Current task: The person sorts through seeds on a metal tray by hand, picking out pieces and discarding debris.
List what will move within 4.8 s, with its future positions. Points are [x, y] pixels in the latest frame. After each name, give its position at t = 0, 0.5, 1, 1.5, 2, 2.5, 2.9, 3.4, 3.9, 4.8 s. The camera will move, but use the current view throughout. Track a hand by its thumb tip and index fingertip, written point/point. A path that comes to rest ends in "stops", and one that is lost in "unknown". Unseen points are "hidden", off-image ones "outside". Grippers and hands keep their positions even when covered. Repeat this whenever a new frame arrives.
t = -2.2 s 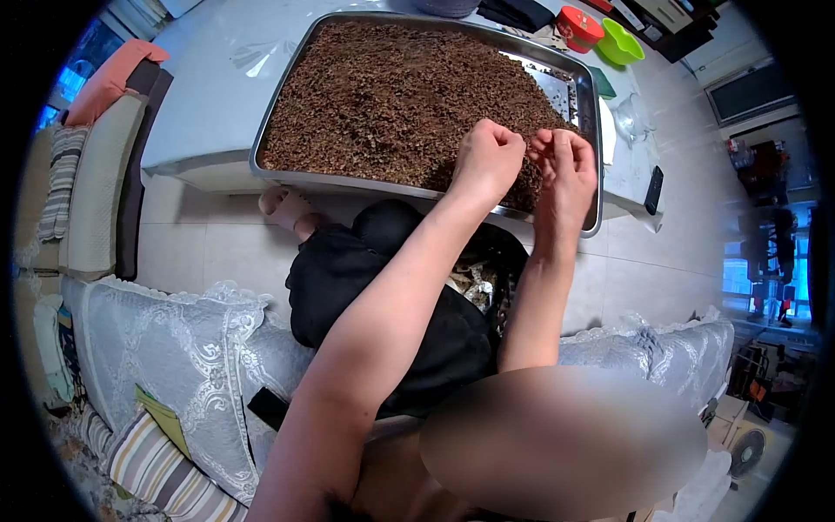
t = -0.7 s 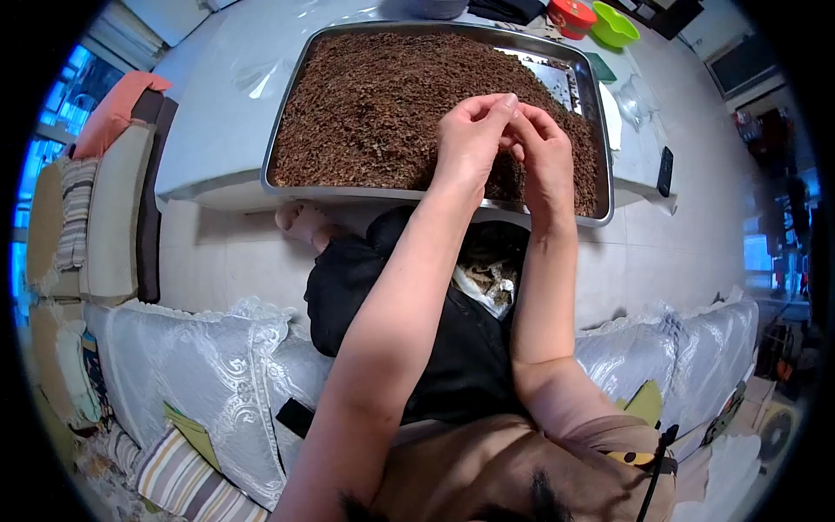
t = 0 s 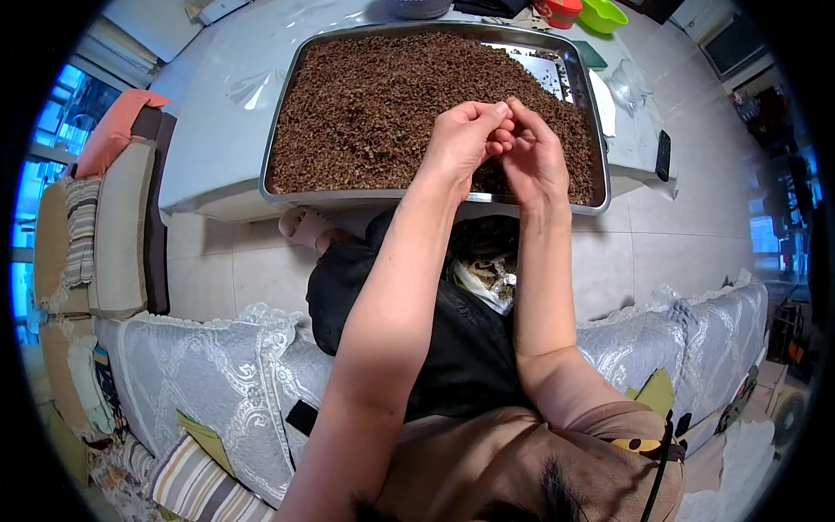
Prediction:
left hand: [503, 106]/[508, 116] [471, 110]/[482, 97] [428, 99]/[428, 79] [485, 109]/[491, 101] [491, 113]/[497, 117] [524, 122]/[531, 128] [485, 113]/[493, 103] [410, 88]/[412, 87] [405, 95]/[404, 91] [521, 127]/[523, 136]
right hand: [520, 106]/[509, 101] [532, 213]/[533, 209] [510, 128]/[514, 126] [520, 113]/[517, 115] [525, 112]/[516, 109] [535, 104]/[525, 102] [542, 110]/[534, 105] [525, 204]/[526, 198] [493, 134]/[501, 133] [534, 118]/[525, 113]

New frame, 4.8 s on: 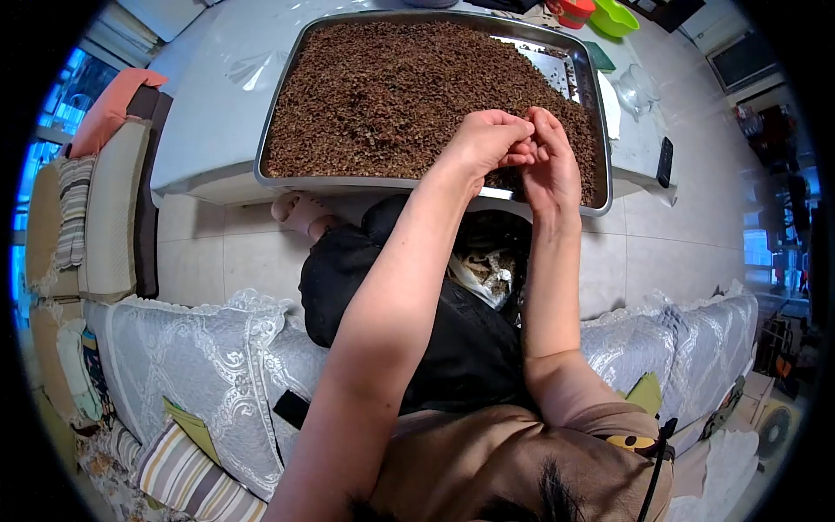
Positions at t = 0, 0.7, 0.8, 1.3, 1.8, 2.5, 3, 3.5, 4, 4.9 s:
left hand: [530, 123]/[531, 132] [507, 91]/[509, 99] [469, 74]/[471, 76] [396, 77]/[399, 76] [440, 82]/[443, 77] [401, 71]/[408, 66] [386, 76]/[393, 71] [450, 90]/[457, 87] [503, 106]/[515, 114] [407, 103]/[412, 107]
right hand: [544, 115]/[535, 110] [528, 127]/[527, 127] [525, 152]/[523, 152] [480, 144]/[475, 135] [503, 127]/[503, 126] [515, 137]/[520, 128] [493, 140]/[499, 135] [504, 123]/[505, 113] [509, 114]/[506, 107] [540, 251]/[539, 244]

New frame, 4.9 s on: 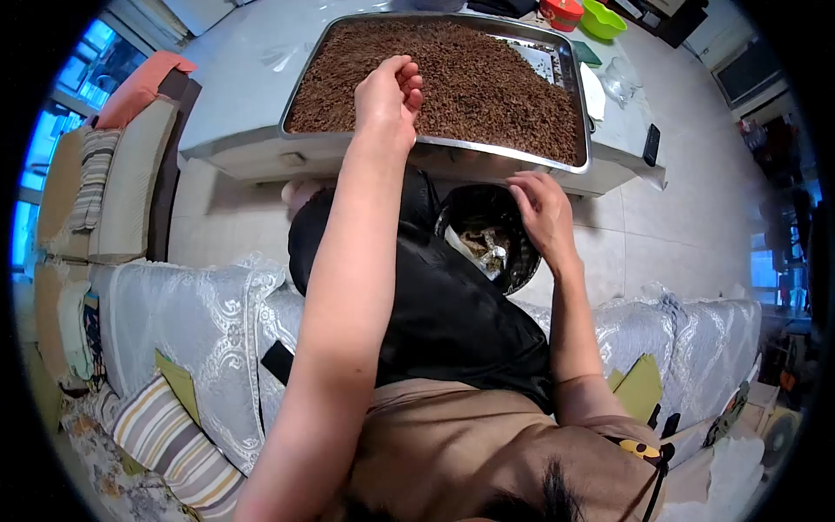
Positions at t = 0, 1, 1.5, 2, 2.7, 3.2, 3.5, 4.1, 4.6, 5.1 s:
left hand: [403, 59]/[407, 63] [355, 52]/[364, 56] [435, 52]/[436, 54] [451, 67]/[456, 70] [461, 77]/[464, 80] [385, 37]/[402, 35] [341, 55]/[348, 51] [370, 59]/[375, 51] [461, 62]/[465, 62] [461, 60]/[472, 67]
right hand: [517, 187]/[518, 184] [440, 63]/[454, 66] [462, 49]/[461, 56] [461, 65]/[461, 76] [481, 51]/[476, 61] [501, 162]/[502, 158] [451, 96]/[450, 90] [477, 80]/[477, 82] [470, 66]/[468, 70] [472, 62]/[468, 63]

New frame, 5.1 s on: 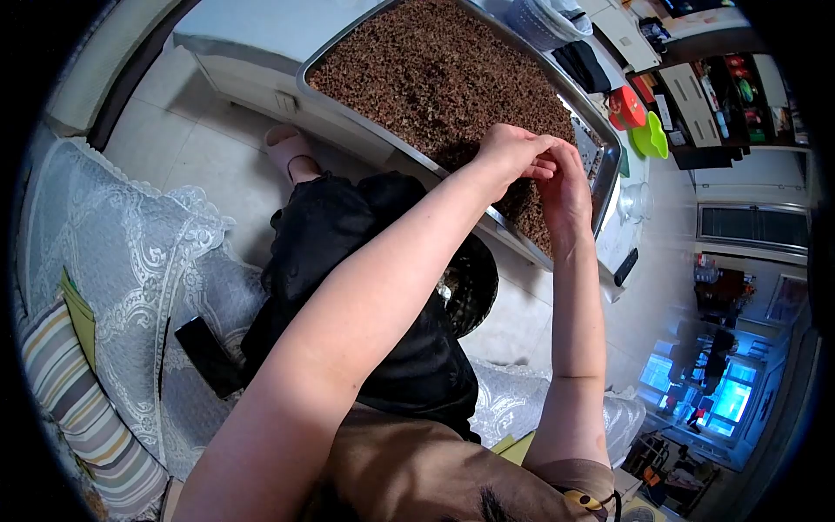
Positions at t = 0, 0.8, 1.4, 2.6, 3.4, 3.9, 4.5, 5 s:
left hand: [551, 137]/[554, 149] [552, 155]/[551, 164] [551, 148]/[546, 162] [552, 127]/[553, 135] [418, 23]/[439, 34] [517, 91]/[516, 84] [537, 137]/[534, 143] [549, 146]/[542, 151]
right hand: [558, 144]/[552, 140] [565, 152]/[556, 152] [564, 147]/[554, 142] [584, 168]/[573, 166] [486, 164]/[494, 159] [529, 158]/[527, 159] [553, 159]/[549, 163] [547, 152]/[542, 156]

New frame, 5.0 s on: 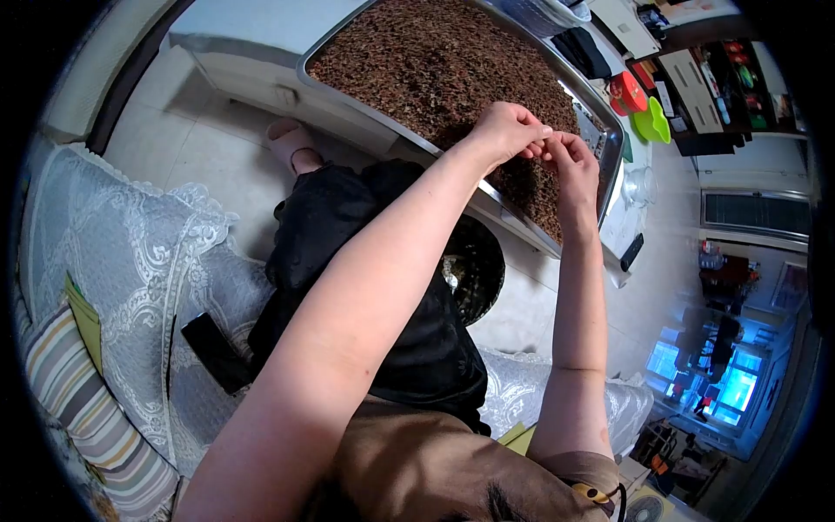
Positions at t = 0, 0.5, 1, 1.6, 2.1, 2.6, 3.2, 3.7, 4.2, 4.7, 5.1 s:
left hand: [552, 130]/[545, 135] [557, 138]/[547, 141] [522, 99]/[539, 113] [528, 99]/[547, 124] [560, 150]/[567, 157] [567, 142]/[568, 154] [565, 152]/[562, 138] [583, 119]/[587, 86] [608, 149]/[610, 132] [591, 125]/[586, 130] [589, 148]/[583, 151]
right hand: [550, 135]/[545, 140] [553, 141]/[554, 140] [572, 165]/[568, 163] [546, 168]/[549, 153] [560, 160]/[561, 164] [573, 139]/[559, 135] [540, 250]/[542, 241] [452, 49]/[454, 23] [569, 116]/[559, 107] [598, 153]/[595, 142] [591, 167]/[590, 155]

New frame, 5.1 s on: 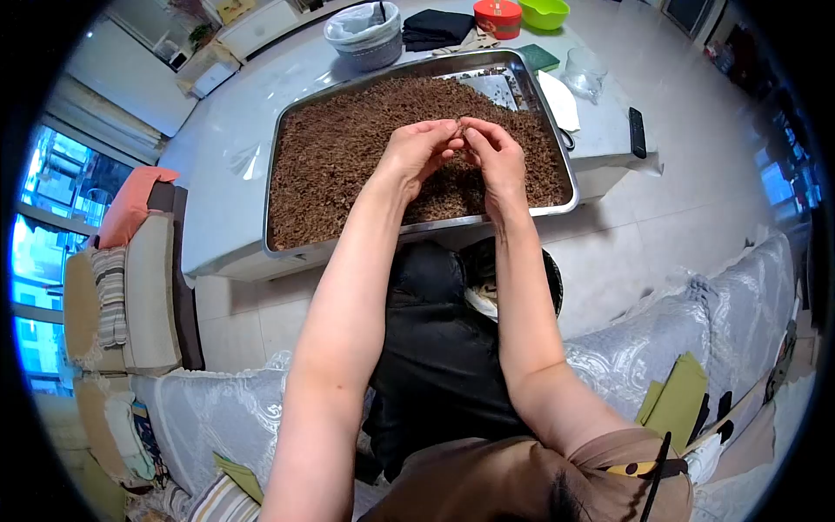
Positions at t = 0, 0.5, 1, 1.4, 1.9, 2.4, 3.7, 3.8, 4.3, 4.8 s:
left hand: [453, 121]/[458, 125] [448, 116]/[452, 116] [454, 126]/[456, 126] [452, 133]/[450, 136] [449, 127]/[452, 133] [448, 132]/[447, 132] [436, 134]/[434, 128] [448, 134]/[444, 124] [431, 153]/[423, 148] [431, 144]/[430, 149]
right hand: [471, 131]/[464, 122] [462, 127]/[464, 110] [468, 130]/[467, 131] [464, 130]/[462, 129] [468, 130]/[460, 129] [470, 128]/[463, 132] [491, 125]/[481, 127] [476, 132]/[469, 131] [487, 202]/[486, 202] [472, 166]/[473, 164]

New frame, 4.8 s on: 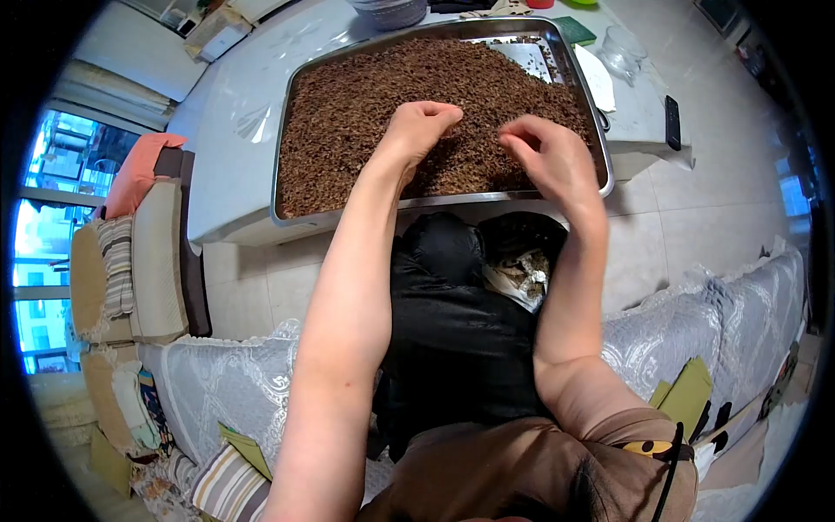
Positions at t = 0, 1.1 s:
right hand: [507, 140]/[508, 138] [482, 116]/[482, 108]

